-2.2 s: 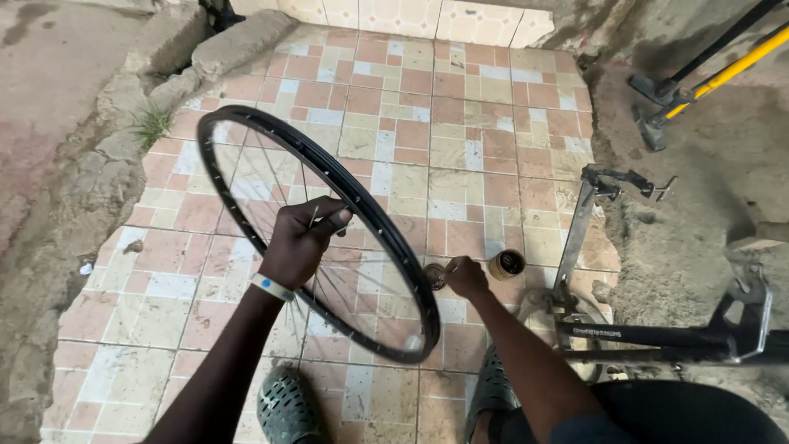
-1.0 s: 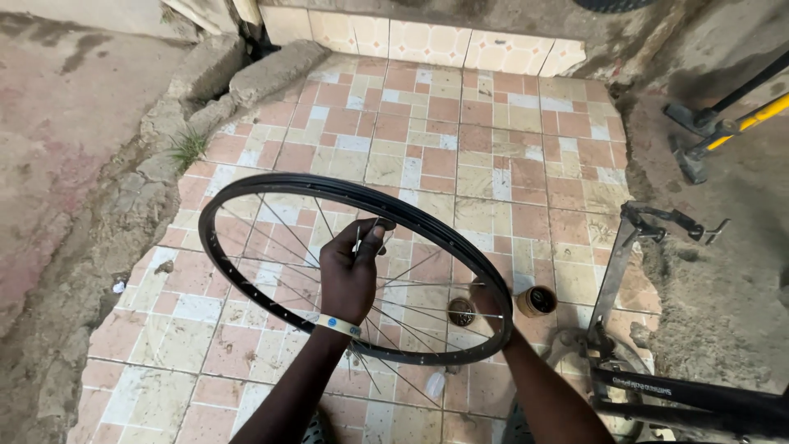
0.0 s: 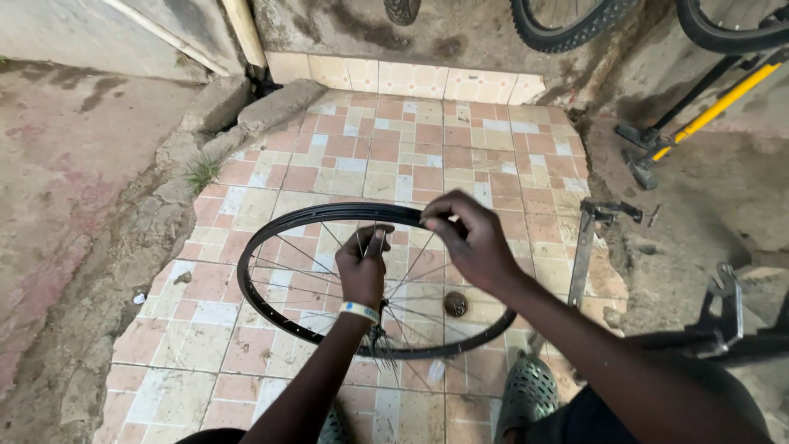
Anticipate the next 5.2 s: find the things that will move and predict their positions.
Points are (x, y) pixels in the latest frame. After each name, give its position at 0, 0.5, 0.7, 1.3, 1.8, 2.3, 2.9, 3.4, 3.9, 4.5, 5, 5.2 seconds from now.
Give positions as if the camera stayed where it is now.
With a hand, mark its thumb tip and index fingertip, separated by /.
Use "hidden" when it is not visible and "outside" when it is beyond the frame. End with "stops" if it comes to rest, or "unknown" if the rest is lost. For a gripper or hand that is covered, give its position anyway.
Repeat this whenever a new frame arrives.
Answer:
black spoked bicycle wheel without tire: (377, 281) (403, 282) (409, 285) (415, 289) (412, 287) (412, 287) (403, 287) (404, 289) stops
left hand: (379, 231)/(390, 227) (388, 236)/(372, 223) (401, 240)/(398, 233) (418, 246)/(413, 242) (425, 249)/(398, 243) (420, 246)/(427, 247) (422, 237)/(431, 233) (424, 239)/(434, 236) (426, 238)/(435, 237) (431, 242)/(434, 244) stops
right hand: (427, 216)/(423, 212) (442, 213)/(430, 213) (445, 218)/(435, 219) (453, 236)/(439, 239) (450, 231)/(441, 233) (455, 225)/(439, 217) (445, 225)/(431, 220) (446, 228)/(436, 222) (447, 229)/(434, 226) (447, 234)/(434, 233) stops

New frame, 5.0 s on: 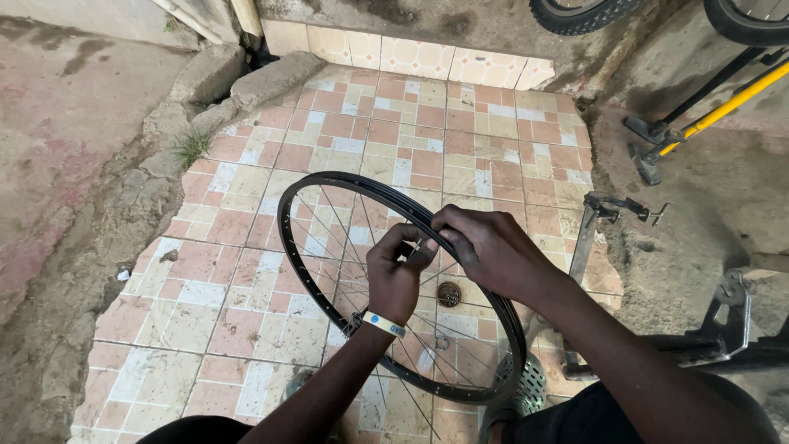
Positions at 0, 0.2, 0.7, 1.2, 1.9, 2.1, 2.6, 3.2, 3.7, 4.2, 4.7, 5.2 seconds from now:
left hand: (431, 238)/(430, 240) (427, 238)/(433, 240) (427, 240)/(432, 242) (433, 240)/(432, 243) (421, 238)/(427, 239) (430, 243)/(432, 246) (435, 245)/(431, 245) (430, 242)/(443, 247) (432, 240)/(443, 248) (428, 241)/(441, 249) (431, 252)/(432, 247) (435, 245)/(449, 253)

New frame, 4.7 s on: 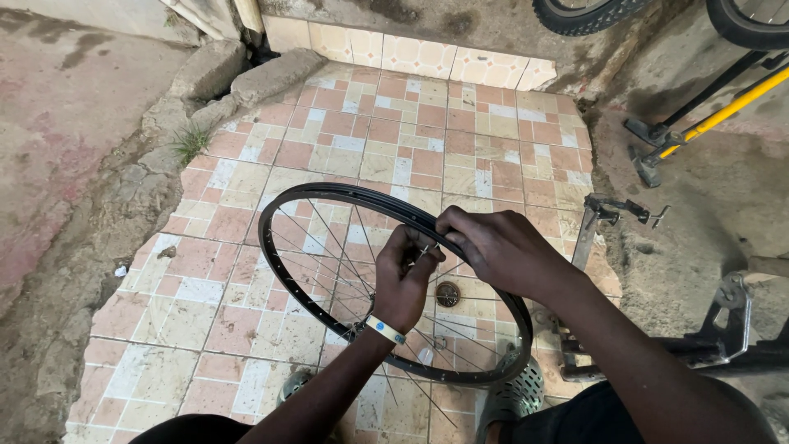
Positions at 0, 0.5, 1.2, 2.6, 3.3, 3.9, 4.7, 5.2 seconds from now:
left hand: (433, 251)/(434, 246) (437, 244)/(451, 253) (428, 246)/(435, 254) (430, 240)/(444, 247) (432, 245)/(431, 245) stops

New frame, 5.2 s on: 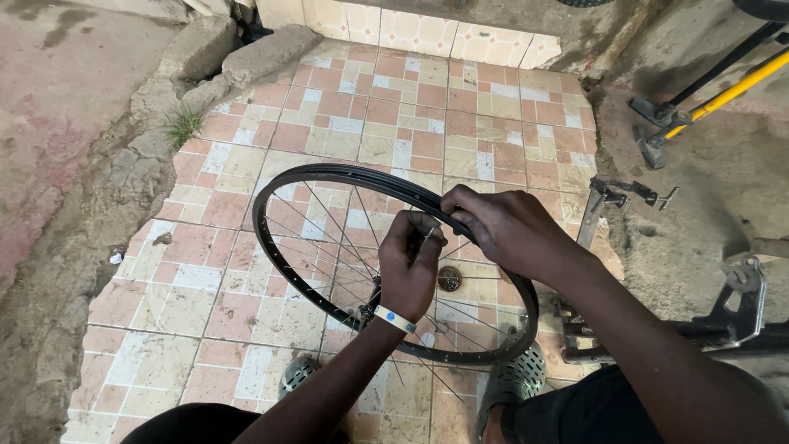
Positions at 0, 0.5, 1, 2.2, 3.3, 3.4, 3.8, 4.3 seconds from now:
left hand: (435, 233)/(436, 230) (436, 223)/(441, 225) (423, 228)/(438, 228) (422, 219)/(444, 226) (425, 217)/(445, 229) (436, 227)/(444, 231) (432, 223)/(447, 233) (423, 224)/(438, 227)

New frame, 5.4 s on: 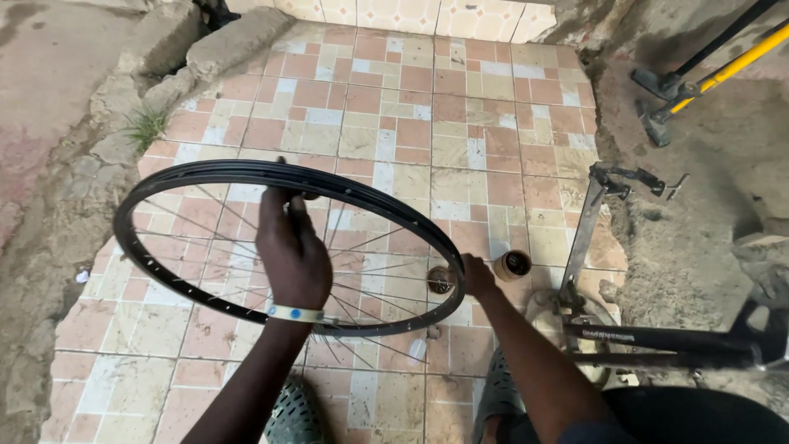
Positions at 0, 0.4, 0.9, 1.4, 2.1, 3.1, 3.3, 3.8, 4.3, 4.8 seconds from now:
black spoked bicycle wheel without tire: (290, 248) (284, 227) (274, 238) (273, 244) (328, 285) (335, 307) (338, 306) (343, 302) (360, 307) (357, 308)
left hand: (290, 193)/(298, 173) (288, 191)/(287, 155) (291, 193)/(295, 165) (294, 194)/(314, 189) (394, 251)/(377, 250) (380, 271)/(391, 276) (376, 271)/(390, 271) (385, 269)/(401, 266) (372, 249)/(381, 231) (382, 253)/(394, 235)
right hand: (445, 275)/(452, 269) (443, 284)/(449, 284) (442, 276)/(443, 274) (467, 174)/(468, 176) (395, 194)/(380, 188) (391, 261)/(378, 251) (381, 255)/(376, 247) (403, 236)/(367, 237) (391, 229)/(384, 231) (393, 232)/(384, 233)

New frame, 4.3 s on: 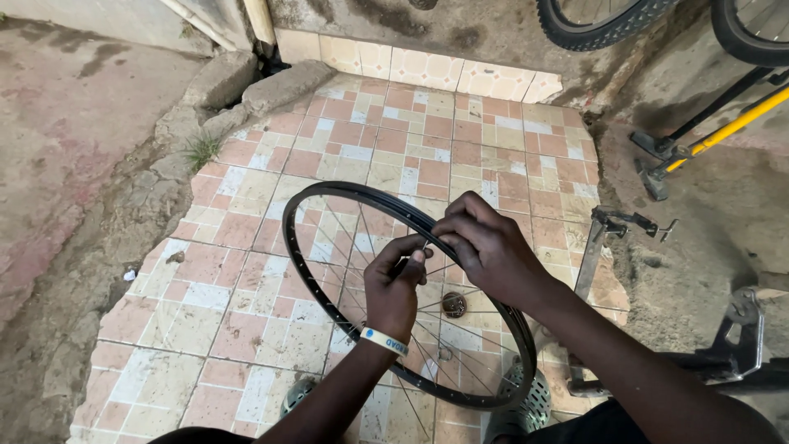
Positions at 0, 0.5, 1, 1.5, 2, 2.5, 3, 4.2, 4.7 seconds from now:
left hand: (419, 253)/(427, 239) (426, 258)/(436, 244) (426, 257)/(434, 245) (432, 258)/(442, 251) (433, 256)/(444, 257) (437, 258)/(439, 259) (440, 257)/(444, 258) (440, 259)/(441, 255) (427, 254)/(439, 256)
right hand: (442, 233)/(435, 235) (443, 235)/(435, 237) (441, 236)/(434, 238) (452, 240)/(443, 240) (454, 249)/(442, 243) (452, 251)/(446, 249) (458, 254)/(433, 246) (452, 249)/(437, 239) (444, 245)/(438, 242)

